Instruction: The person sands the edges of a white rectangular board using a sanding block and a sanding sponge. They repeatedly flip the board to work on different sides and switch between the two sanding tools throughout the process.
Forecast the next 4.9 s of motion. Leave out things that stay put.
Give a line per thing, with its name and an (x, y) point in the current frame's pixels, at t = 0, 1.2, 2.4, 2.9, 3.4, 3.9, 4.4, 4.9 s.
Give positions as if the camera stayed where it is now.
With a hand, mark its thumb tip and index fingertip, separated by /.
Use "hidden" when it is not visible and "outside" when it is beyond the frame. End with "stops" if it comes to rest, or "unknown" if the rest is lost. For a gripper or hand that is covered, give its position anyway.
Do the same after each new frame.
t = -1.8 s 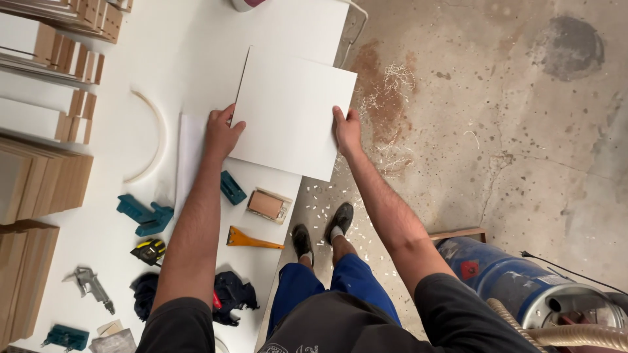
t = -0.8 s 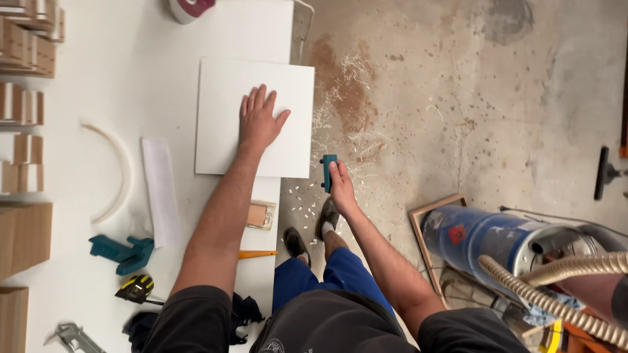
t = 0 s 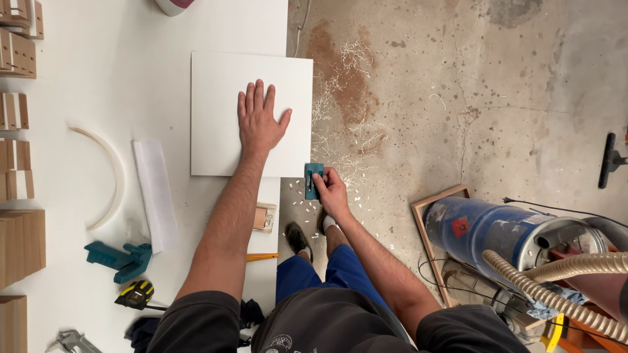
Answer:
small teal edge trimmer: (314, 181) (352, 14) (358, 157) (195, 264) (182, 264) stops
wooden sanding block: (263, 218) (263, 218) (263, 218) (249, 226) (234, 250) (193, 297) (280, 195) (330, 163)
left hand: (292, 111)/(272, 88) (288, 113)/(276, 87) (357, 178)/(350, 162) (206, 268)/(205, 269) (212, 280)/(205, 275) (204, 290)/(204, 283) (288, 209)/(285, 194) (292, 112)/(275, 89)
right hand: (317, 175)/(318, 174) (356, 9)/(351, 13) (361, 171)/(365, 156) (258, 240)/(256, 211) (253, 254)/(245, 245) (208, 313)/(204, 306) (292, 209)/(289, 194) (324, 177)/(331, 161)

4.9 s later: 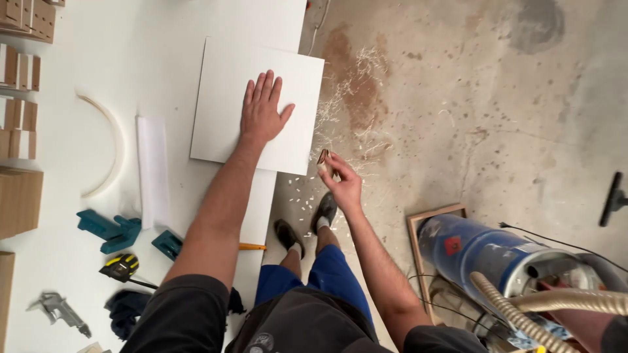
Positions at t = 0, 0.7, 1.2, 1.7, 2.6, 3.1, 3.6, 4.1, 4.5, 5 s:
wooden sanding block: (325, 161) (323, 75) (323, 62) (312, 101) (310, 121) (316, 102) (300, 156) (256, 218) (256, 213) (256, 213)
orange scraper: (247, 246) (247, 246) (247, 246) (247, 246) (247, 246) (247, 246) (247, 246) (247, 246) (268, 222) (293, 194)
right hand: (318, 173)/(326, 158) (317, 92)/(321, 79) (319, 84)/(323, 70) (315, 97)/(317, 83) (304, 142)/(305, 131) (321, 109)/(319, 98) (301, 153)/(300, 145) (254, 222)/(250, 215) (224, 250)/(232, 249) (292, 193)/(287, 193)

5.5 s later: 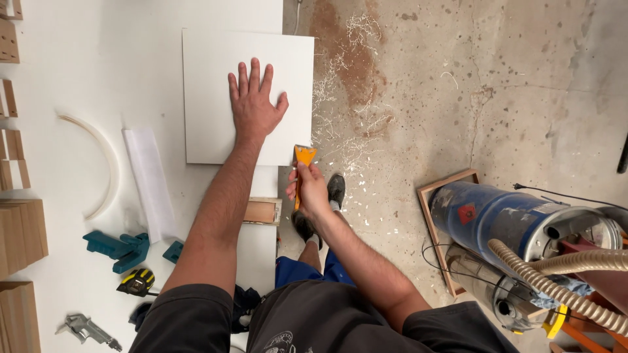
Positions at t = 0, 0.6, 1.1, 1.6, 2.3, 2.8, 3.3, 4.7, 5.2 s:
white rectangular board: (248, 98) (249, 97) (251, 96) (250, 93) (250, 93) (250, 93) (243, 95) (244, 86) (243, 82)
wooden sanding block: (262, 211) (262, 211) (262, 211) (262, 211) (262, 211) (262, 211) (262, 211) (310, 104) (304, 143)
orange scraper: (302, 169) (314, 100) (341, 35) (368, 123) (403, 145) (302, 216) hidden (240, 236) (240, 236)
left hand: (283, 94)/(269, 65) (281, 93)/(270, 64) (281, 91)/(272, 64) (343, 108)/(338, 98) (417, 112)/(402, 117) (340, 93)/(326, 80) (265, 92)/(246, 65) (271, 94)/(252, 64) (270, 93)/(252, 64)
right hand: (301, 164)/(296, 166) (312, 93)/(306, 97) (337, 33)/(329, 36) (367, 129)/(359, 124) (398, 154)/(390, 147) (308, 226)/(301, 206) (241, 239)/(239, 240) (309, 124)/(309, 111) (303, 151)/(302, 140)

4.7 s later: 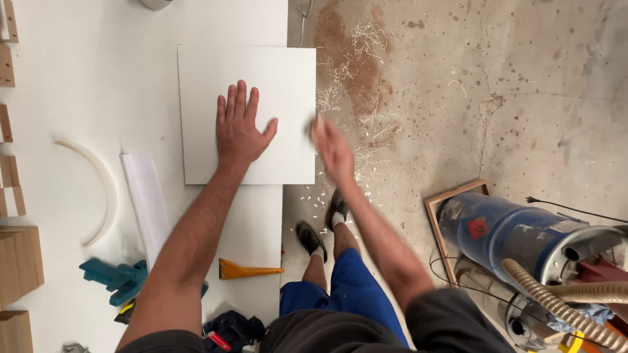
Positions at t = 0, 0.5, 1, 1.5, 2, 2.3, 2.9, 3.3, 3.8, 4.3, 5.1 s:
wooden sanding block: (317, 130) (311, 172) (310, 102) (313, 81) (314, 103) (313, 92) (304, 40) (309, 77) (304, 49) (305, 49) (308, 144)
right hand: (315, 150)/(315, 138) (310, 179)/(309, 169) (309, 134)/(306, 123) (313, 102)/(316, 87) (312, 111)/(314, 96) (301, 94)/(300, 83) (302, 63)/(300, 52) (305, 102)/(300, 90) (305, 64)/(299, 60) (304, 79)/(300, 66) (303, 149)/(301, 139)

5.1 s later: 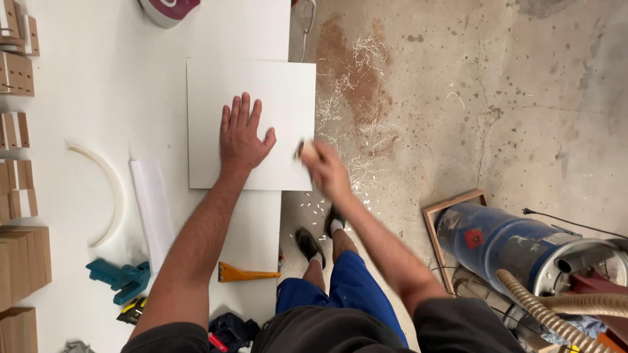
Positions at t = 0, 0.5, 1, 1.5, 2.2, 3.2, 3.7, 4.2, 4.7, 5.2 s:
wooden sanding block: (306, 151) (307, 121) (309, 215) (316, 97) (316, 55) (247, 257) (259, 249) stops
right hand: (301, 156)/(300, 146) (306, 128)/(300, 121) (310, 223)/(307, 215) (316, 112)/(316, 99) (312, 79)/(315, 61) (250, 265)/(242, 254) (301, 119)/(291, 90) (302, 71)/(302, 90) (328, 179)/(319, 180) (315, 117)/(316, 121)

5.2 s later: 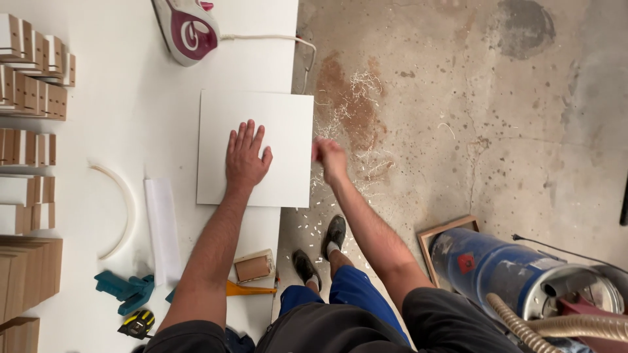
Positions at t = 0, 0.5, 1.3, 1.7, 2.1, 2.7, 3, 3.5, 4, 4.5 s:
white rectangular board: (255, 149) (256, 148) (253, 145) (259, 146) (259, 146) (259, 146) (259, 146) (263, 142) (222, 157) (5, 83)
left hand: (267, 148)/(263, 128) (269, 147)/(265, 126) (268, 144)/(262, 124) (328, 125)/(323, 108) (431, 43)/(427, 60) (459, 58)/(449, 46) (377, 148)/(384, 159) (290, 189)/(296, 189) (285, 213)/(270, 201) (187, 241)/(183, 232)
right hand: (312, 144)/(312, 148) (305, 101)/(308, 108) (283, 181)/(297, 179) (435, 112)/(386, 108) (534, 40)/(489, 10) (419, 90)/(398, 65) (346, 123)/(357, 123) (302, 103)/(306, 104) (283, 129)/(278, 128) (86, 97)/(86, 91)

